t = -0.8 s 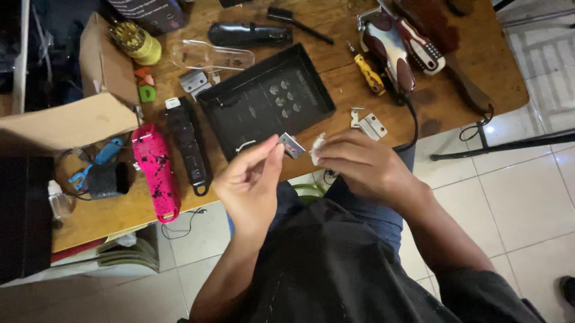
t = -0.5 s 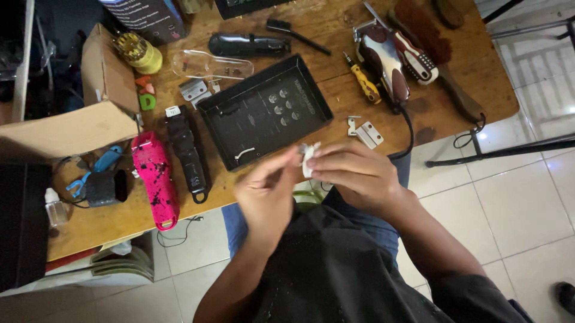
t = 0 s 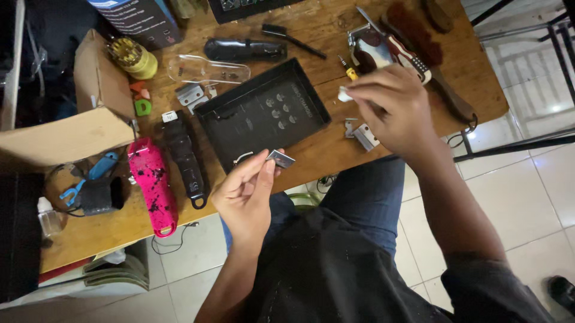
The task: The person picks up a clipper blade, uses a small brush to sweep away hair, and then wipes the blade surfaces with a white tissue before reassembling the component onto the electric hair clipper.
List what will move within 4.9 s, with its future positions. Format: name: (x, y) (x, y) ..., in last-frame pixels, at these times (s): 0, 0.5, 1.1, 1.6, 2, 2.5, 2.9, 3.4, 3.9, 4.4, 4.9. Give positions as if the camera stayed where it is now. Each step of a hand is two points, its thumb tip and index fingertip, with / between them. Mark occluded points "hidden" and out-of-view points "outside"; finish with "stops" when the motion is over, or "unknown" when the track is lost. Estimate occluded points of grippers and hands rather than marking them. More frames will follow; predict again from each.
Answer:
small metal clipper blade: (281, 159) (291, 161) (344, 151) (330, 141) (336, 144) stops
black hair clipper body with white tip: (185, 159) (185, 159) (185, 159) (185, 159) (185, 159) (194, 151) (189, 148) (164, 164) (225, 173) (266, 170) (268, 183)
left hand: (270, 166)/(265, 150) (281, 166)/(278, 157) (288, 178)/(284, 165) (202, 181)/(199, 173) (204, 164)/(183, 139) (207, 151)/(160, 119) (204, 151)/(162, 119) (181, 160)/(128, 138) (242, 186)/(191, 141) (283, 194)/(218, 155) (289, 197)/(276, 157)
right hand: (358, 90)/(350, 93) (352, 112)/(348, 107) (354, 157)/(355, 146) (339, 145)/(342, 141) (370, 126)/(368, 122) (372, 126)/(371, 119) (372, 126)/(372, 118) (376, 128)/(375, 117) (366, 143)/(364, 133) (288, 218)/(292, 183) (298, 231)/(293, 193)

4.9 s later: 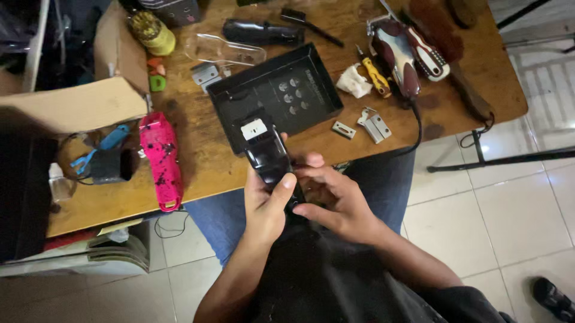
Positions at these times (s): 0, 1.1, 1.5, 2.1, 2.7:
black hair clipper body with white tip: (272, 164) (277, 163) (274, 170) (276, 167) (288, 173)
metal blade lever bracket: (367, 123) (367, 123) (367, 123) (373, 125) (335, 165)
left hand: (293, 176)/(282, 137) (279, 167)/(288, 151) (282, 173)/(278, 156) (288, 173)/(282, 149) (319, 181)/(295, 158)
right hand: (299, 214)/(296, 176) (375, 147)/(377, 135) (385, 126)/(389, 116) (361, 122)/(362, 113) (358, 161)/(339, 159)

